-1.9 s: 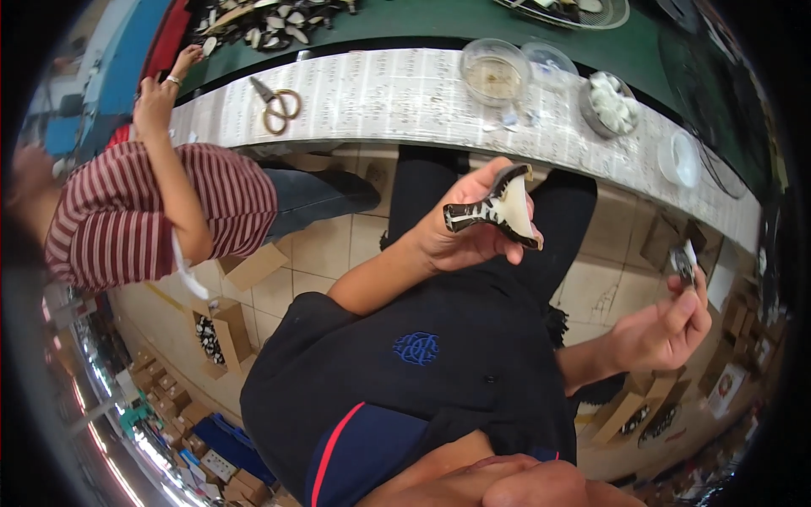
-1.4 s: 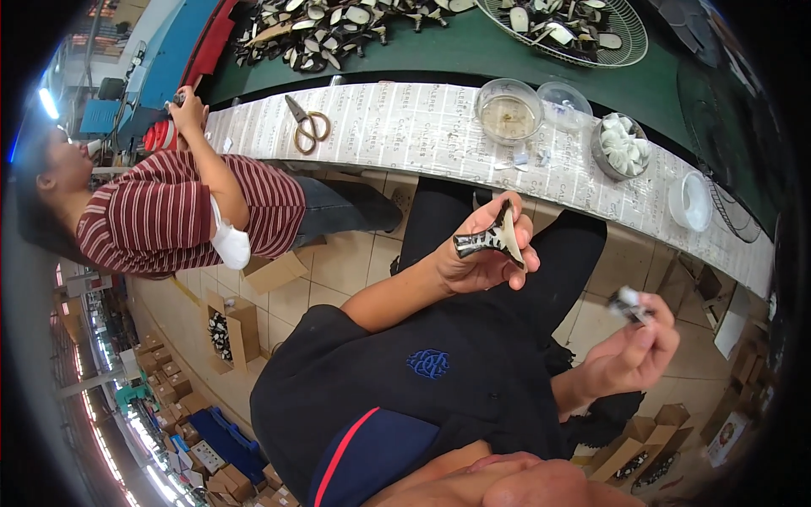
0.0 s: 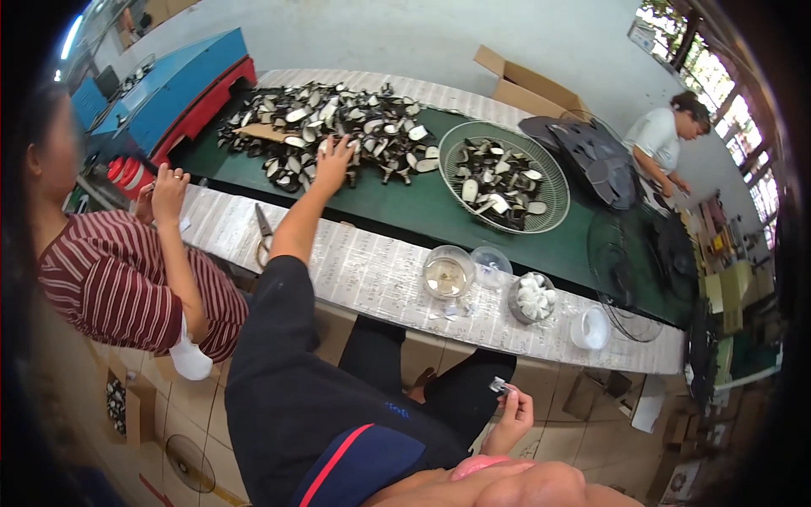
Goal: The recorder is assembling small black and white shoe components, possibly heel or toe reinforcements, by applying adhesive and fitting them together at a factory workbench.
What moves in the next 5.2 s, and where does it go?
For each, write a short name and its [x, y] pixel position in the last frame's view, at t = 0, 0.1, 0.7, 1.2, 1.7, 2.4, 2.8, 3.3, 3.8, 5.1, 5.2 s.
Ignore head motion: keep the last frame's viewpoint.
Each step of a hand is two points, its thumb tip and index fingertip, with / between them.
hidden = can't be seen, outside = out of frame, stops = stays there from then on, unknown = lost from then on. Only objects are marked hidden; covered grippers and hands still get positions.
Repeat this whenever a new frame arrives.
metal clip with white cotton pad: [502, 387] [499, 389] [506, 381] [516, 385] [526, 373] [483, 353] [442, 359] [446, 352] [445, 352] [459, 367] [470, 357]
black and white shoe heel: hidden hidden [341, 151] [346, 155] [359, 259] [369, 281] [407, 329] [428, 341] [428, 342] [437, 342] [440, 347]
left hand: [342, 162]/[355, 145] [345, 165]/[358, 151] [356, 171]/[351, 160] [360, 176]/[358, 170] [372, 277]/[363, 265] [370, 280]/[376, 273] [395, 339]/[404, 325] [421, 350]/[426, 327] [422, 352]/[428, 330] [423, 353]/[428, 333] [428, 355]/[432, 338]
right hand: [515, 392]/[509, 391] [511, 395]/[506, 394] [519, 389]/[512, 388] [529, 392]/[522, 390] [541, 380]/[533, 377] [495, 362]/[486, 356] [458, 367]/[459, 361] [448, 367]/[456, 358] [448, 364]/[456, 356] [467, 376]/[476, 369] [477, 368]/[484, 362]

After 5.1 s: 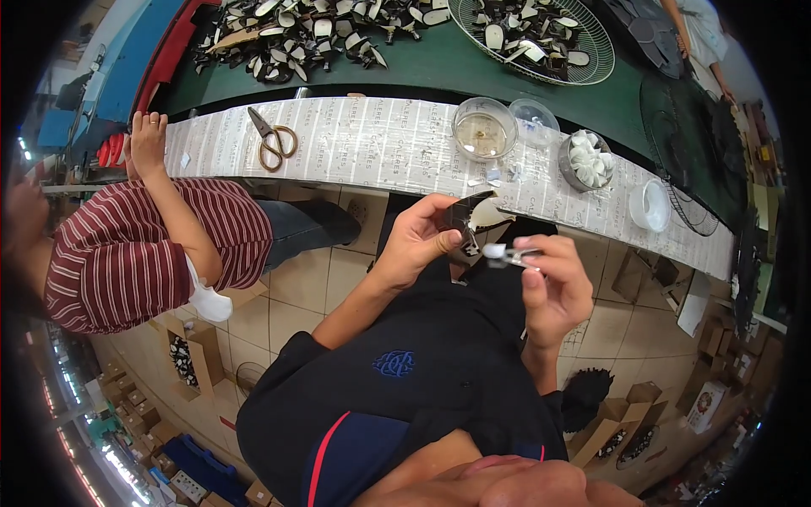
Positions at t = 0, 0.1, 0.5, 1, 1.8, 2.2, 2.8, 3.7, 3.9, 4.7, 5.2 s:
metal clip with white cotton pad: [508, 255] [522, 239] [513, 236] [528, 225] [566, 235] [540, 235] [514, 235] [536, 251] [527, 248] [526, 238] [533, 238]
black and white shoe heel: [476, 218] [481, 225] [488, 229] [492, 237] [493, 243] [498, 244] [489, 244] [496, 233] [497, 231] [492, 220] [494, 220]
left hand: [460, 235]/[463, 208] [467, 238]/[470, 213] [481, 250]/[483, 224] [480, 260]/[481, 234] [471, 256]/[477, 237] [477, 257]/[485, 239] [478, 257]/[482, 237] [480, 245]/[485, 231] [481, 242]/[480, 233] [480, 230]/[481, 225] [482, 230]/[483, 224]
right hand: [519, 268]/[531, 258] [532, 255]/[542, 247] [520, 254]/[529, 244] [527, 245]/[539, 240] [566, 256]/[578, 249] [539, 256]/[553, 251] [519, 257]/[530, 248] [546, 267]/[560, 265] [524, 263]/[541, 260] [524, 253]/[542, 252] [536, 252]/[552, 251]

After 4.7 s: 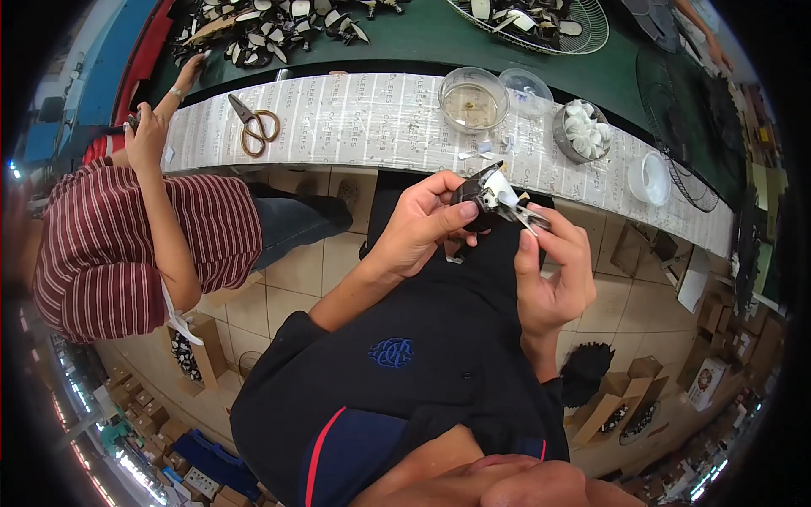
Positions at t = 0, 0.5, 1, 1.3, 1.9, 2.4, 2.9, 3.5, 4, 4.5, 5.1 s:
metal clip with white cotton pad: [522, 212] [529, 212] [535, 208] [552, 204] [559, 207] [518, 207] [537, 190] [588, 220] [562, 227] [544, 181] [537, 213]
black and white shoe heel: [484, 194] [486, 194] [489, 193] [493, 193] [493, 198] [493, 212] [498, 212] [537, 151] hidden hidden hidden
black and white shoe heel: hidden hidden hidden hidden hidden hidden hidden hidden [374, 9] [359, 20] [395, 153]
left hand: [471, 205]/[473, 199] [473, 204]/[475, 198] [477, 203]/[478, 197] [477, 204]/[478, 198] [476, 208]/[479, 199] [482, 228]/[479, 212] [485, 232]/[486, 210] [528, 163]/[524, 139] [389, 35]/[374, 13] [364, 29]/[358, 27] [375, 142]/[395, 150]
right hand: [520, 228]/[540, 227] [533, 227]/[551, 226] [538, 226]/[557, 224] [550, 220]/[566, 220] [569, 224]/[581, 223] [526, 228]/[539, 222] [538, 213]/[552, 207] [603, 236]/[595, 232] [575, 241]/[568, 238] [559, 196]/[549, 190] [551, 223]/[541, 220]

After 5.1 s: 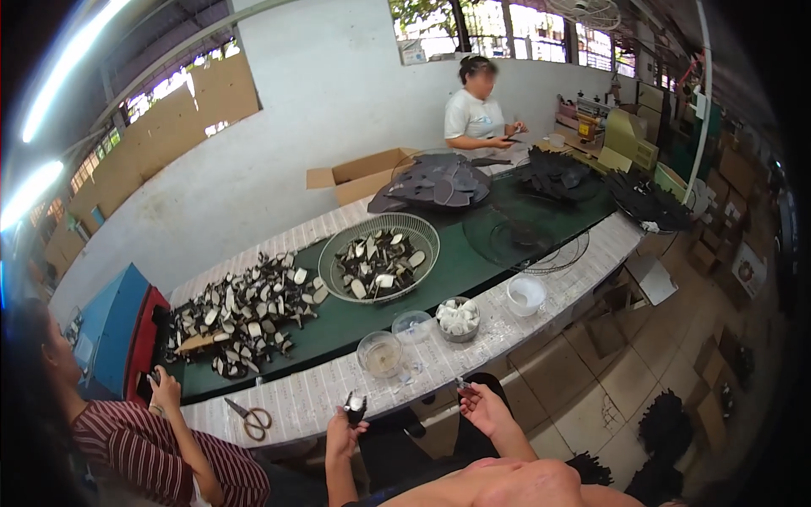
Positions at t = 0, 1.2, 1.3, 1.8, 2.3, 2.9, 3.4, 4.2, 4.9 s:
metal clip with white cotton pad: [463, 387] [385, 393] [383, 394] [400, 402] [402, 390] [384, 401] [401, 392] [399, 392] [397, 385]
black and white shoe heel: [355, 408] [377, 399] [375, 399] [383, 399] [384, 399] [383, 404] [385, 399] stops
left hand: [338, 406]/[355, 407] [379, 409]/[381, 393] [381, 410]/[381, 397] [384, 410]/[386, 397] [377, 410]/[387, 398] [380, 414]/[384, 397] [380, 411]/[385, 395] [390, 410]/[393, 400] [389, 407]/[392, 399]
right hand: [476, 384]/[469, 388] [396, 399]/[392, 390] [395, 400]/[391, 391] [412, 395]/[411, 393] [415, 392]/[415, 385] [395, 408]/[391, 399] [414, 398]/[416, 390] [411, 399]/[414, 394] [408, 396]/[410, 390]

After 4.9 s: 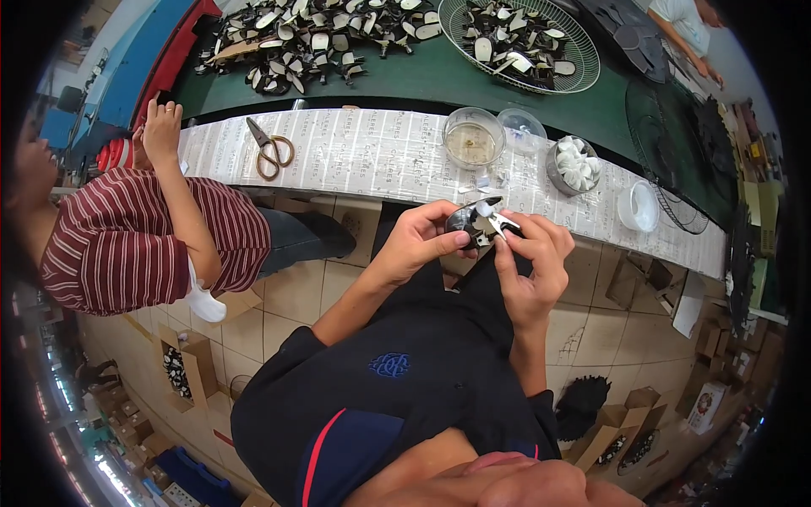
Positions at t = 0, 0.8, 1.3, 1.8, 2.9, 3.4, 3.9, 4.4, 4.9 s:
metal clip with white cotton pad: [495, 219] [497, 223] [531, 215] [520, 211] [518, 233] [513, 228] [507, 234] [515, 228] [520, 225]
right hand: [497, 241]/[509, 240] [501, 244]/[513, 241] [527, 235]/[541, 233] [517, 229]/[529, 226] [519, 253]/[534, 247] [511, 246]/[526, 244] [506, 249]/[522, 244] [518, 245]/[531, 242] [524, 243]/[537, 240]

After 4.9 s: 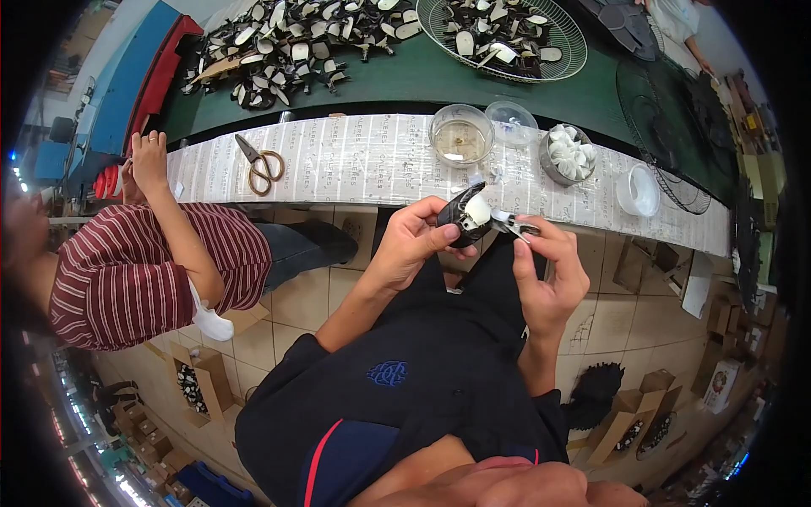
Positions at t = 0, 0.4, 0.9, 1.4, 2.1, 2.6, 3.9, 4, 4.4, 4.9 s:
metal clip with white cotton pad: [511, 224] [518, 219] [558, 223] [546, 240] [521, 234] [563, 247] [542, 210] [539, 194] [540, 183] [537, 192]
black and white shoe heel: [469, 215] [472, 216] [476, 225] [478, 229] [473, 226] [475, 227] [505, 59] [487, 0] hidden hidden
left hand: [454, 227]/[459, 217] [455, 230]/[460, 221] [455, 225]/[467, 226] [460, 234]/[469, 234] [459, 234]/[466, 230] [454, 228]/[464, 229] [500, 65]/[509, 78] [491, 5]/[475, 4] [324, 44]/[311, 26] [321, 31]/[321, 22]
right hand: [517, 242]/[529, 238] [525, 235]/[534, 231] [568, 237]/[574, 235] [553, 258]/[565, 256] [521, 250]/[536, 248] [581, 257]/[584, 248] [552, 198]/[546, 189] [551, 182]/[542, 175] [554, 185]/[547, 176] [550, 189]/[543, 186]

